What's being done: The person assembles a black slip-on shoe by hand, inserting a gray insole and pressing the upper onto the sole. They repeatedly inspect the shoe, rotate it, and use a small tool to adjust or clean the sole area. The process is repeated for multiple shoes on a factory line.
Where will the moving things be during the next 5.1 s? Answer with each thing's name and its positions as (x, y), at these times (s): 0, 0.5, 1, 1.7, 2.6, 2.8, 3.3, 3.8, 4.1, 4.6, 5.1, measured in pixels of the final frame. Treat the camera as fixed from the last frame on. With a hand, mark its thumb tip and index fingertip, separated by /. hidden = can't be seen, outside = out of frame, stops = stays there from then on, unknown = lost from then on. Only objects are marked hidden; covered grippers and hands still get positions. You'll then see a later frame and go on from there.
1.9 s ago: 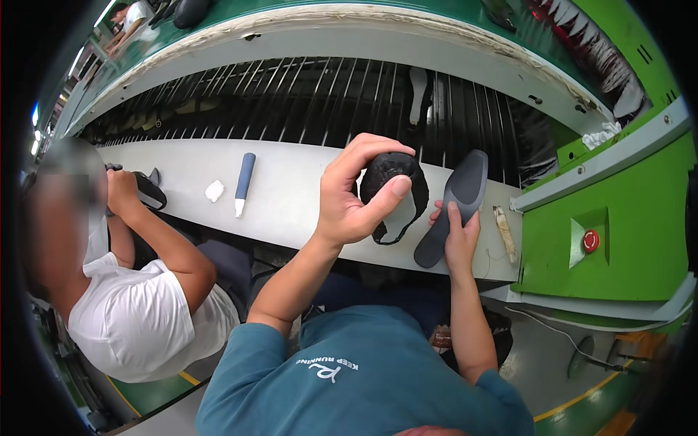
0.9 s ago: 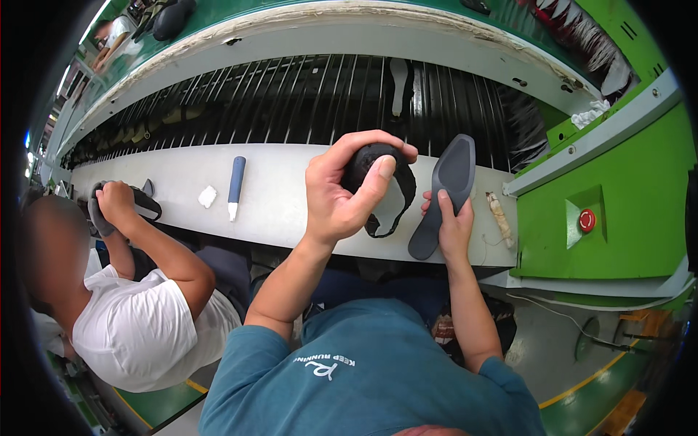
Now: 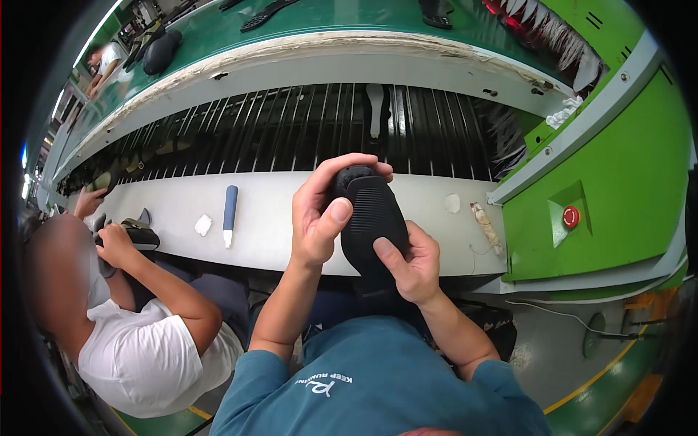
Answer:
black shoe upper on green last: (349, 191) (354, 197) (351, 199) (348, 200) (351, 204) (352, 207) (351, 222) (358, 214) (356, 220) (347, 198) (365, 197)
black and gray shoe sole: (373, 231) (374, 231) (372, 230) (372, 230) (373, 233) (373, 234) (373, 248) (379, 236) (379, 242) (375, 189) (390, 184)
left hand: (352, 204)/(369, 156) (370, 202)/(373, 155) (366, 198)/(370, 156) (363, 200)/(369, 158) (357, 198)/(370, 162) (356, 199)/(372, 162) (369, 214)/(375, 185) (381, 203)/(388, 178) (379, 193)/(382, 174) (319, 123)/(370, 133) (344, 115)/(383, 136)
right hand: (378, 243)/(376, 240) (382, 238)/(377, 238) (379, 237)/(375, 240) (379, 237)/(375, 239) (380, 242)/(377, 242) (380, 241)/(378, 243) (380, 251)/(381, 256) (386, 230)/(385, 219) (382, 220)/(385, 213) (356, 150)/(368, 161) (373, 135)/(380, 154)

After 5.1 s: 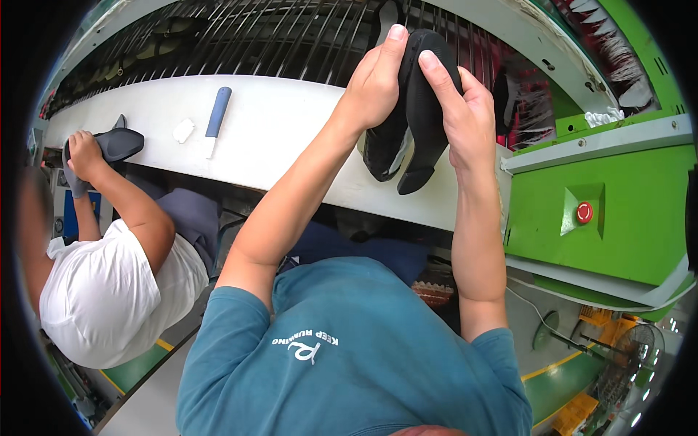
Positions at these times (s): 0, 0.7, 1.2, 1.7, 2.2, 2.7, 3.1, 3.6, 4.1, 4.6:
black shoe upper on green last: (390, 122) (393, 121) (388, 119) (323, 141) (323, 151) (349, 164) (393, 192) (383, 164) (339, 131) (360, 149)
black and gray shoe sole: (428, 114) (430, 109) (413, 100) (325, 172) (323, 183) (347, 189) (403, 217) (389, 184) (339, 153) (388, 131)
left hand: (394, 26)/(428, 63) (410, 30)/(428, 58) (399, 79)/(392, 42) (289, 154)/(311, 117) (296, 168)/(302, 138) (329, 217)/(355, 150) (410, 248)/(416, 182) (415, 205)/(412, 142) (274, 147)/(282, 137) (349, 94)/(339, 76)
right hand: (426, 55)/(421, 80) (430, 64)/(429, 69) (398, 115)/(418, 88) (346, 163)/(359, 156) (333, 172)/(351, 168) (366, 184)/(398, 144) (400, 259)/(378, 163) (394, 210)/(419, 143) (401, 184)/(412, 152) (376, 142)/(408, 120)

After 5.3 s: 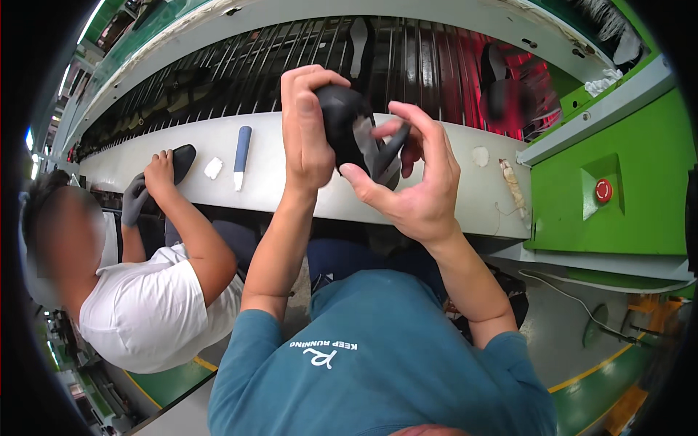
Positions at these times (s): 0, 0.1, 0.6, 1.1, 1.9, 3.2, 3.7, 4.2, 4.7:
black shoe upper on green last: (349, 133) (340, 128) (344, 132) (349, 141) (340, 133) (339, 195) (337, 203) (329, 199) (343, 186)
black and gray shoe sole: (390, 150) (377, 141) (362, 127) (362, 131) (359, 137) (347, 212) (341, 223) (337, 227) (344, 210)
left hand: (306, 101)/(341, 85) (290, 85)/(331, 81) (301, 75)/(328, 72) (301, 69)/(333, 70) (353, 108)/(331, 82) (313, 216)/(302, 183) (320, 219)/(308, 192) (315, 218)/(306, 196) (308, 203)/(303, 182)
right hand: (358, 163)/(388, 126) (350, 151)/(384, 102) (334, 139)/(363, 93) (334, 129)/(363, 86) (336, 145)/(355, 98) (328, 216)/(340, 196) (326, 224)/(334, 203) (337, 216)/(345, 205) (367, 209)/(382, 189)

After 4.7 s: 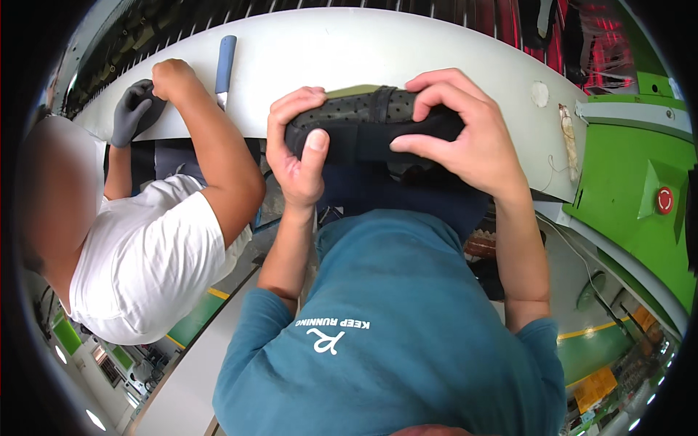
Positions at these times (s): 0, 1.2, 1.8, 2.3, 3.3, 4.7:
black shoe upper on green last: (373, 109) (387, 107) (386, 91) (408, 105) (411, 88) (424, 78)
black and gray shoe sole: (373, 142) (391, 139) (400, 93) (411, 131) (412, 114) (424, 101)
left hand: (323, 132)/(315, 102) (364, 128)/(329, 112) (421, 156)/(366, 92) (392, 153)/(383, 101) (390, 100)/(373, 79) (395, 84)/(357, 70)
right hand: (404, 141)/(427, 118) (444, 116)/(436, 89) (420, 125)/(458, 82) (417, 135)/(444, 115) (438, 115)/(459, 115) (451, 106)/(469, 78)

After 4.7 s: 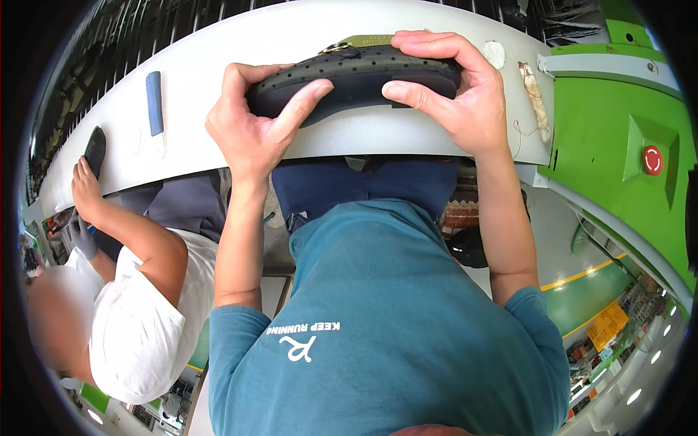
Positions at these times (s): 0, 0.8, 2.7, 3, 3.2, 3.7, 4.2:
black and gray shoe sole: hidden hidden hidden (540, 3) (509, 74) (504, 67) (501, 67)
black shoe upper on green last: outside outside outside outside outside outside (375, 42)
left hand: (320, 81)/(276, 76) (312, 120)/(278, 82) unknown
right hand: (388, 92)/(405, 54) (382, 67)/(395, 39) unknown

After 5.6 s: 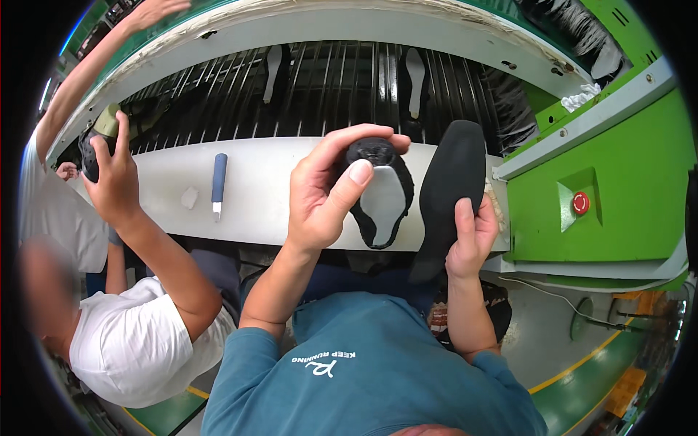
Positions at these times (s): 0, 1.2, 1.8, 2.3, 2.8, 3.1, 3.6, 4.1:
black and gray shoe sole: (449, 196) (432, 228) stops
black shoe upper on green last: (380, 194) (396, 194) (421, 195) (418, 177) (412, 181) (414, 173) (407, 207) (416, 212)
small tool with tape-wrapped handle: (494, 205) (508, 186) (546, 175) (535, 160) (524, 149) (520, 151) (557, 154) (598, 188)
left hand: (373, 163)/(384, 126) (386, 163)/(395, 129) (427, 188)/(431, 154) (424, 174)/(425, 143) (422, 172)/(422, 141) (433, 176)/(435, 143) (513, 200)/(484, 158) (525, 237)/(489, 211)
right hand: (460, 199)/(459, 204) (505, 187)/(507, 175) (642, 201)/(617, 118) (629, 210)/(574, 134) (639, 189)/(565, 107) (631, 201)/(557, 133) (666, 122)/(633, 128) unknown

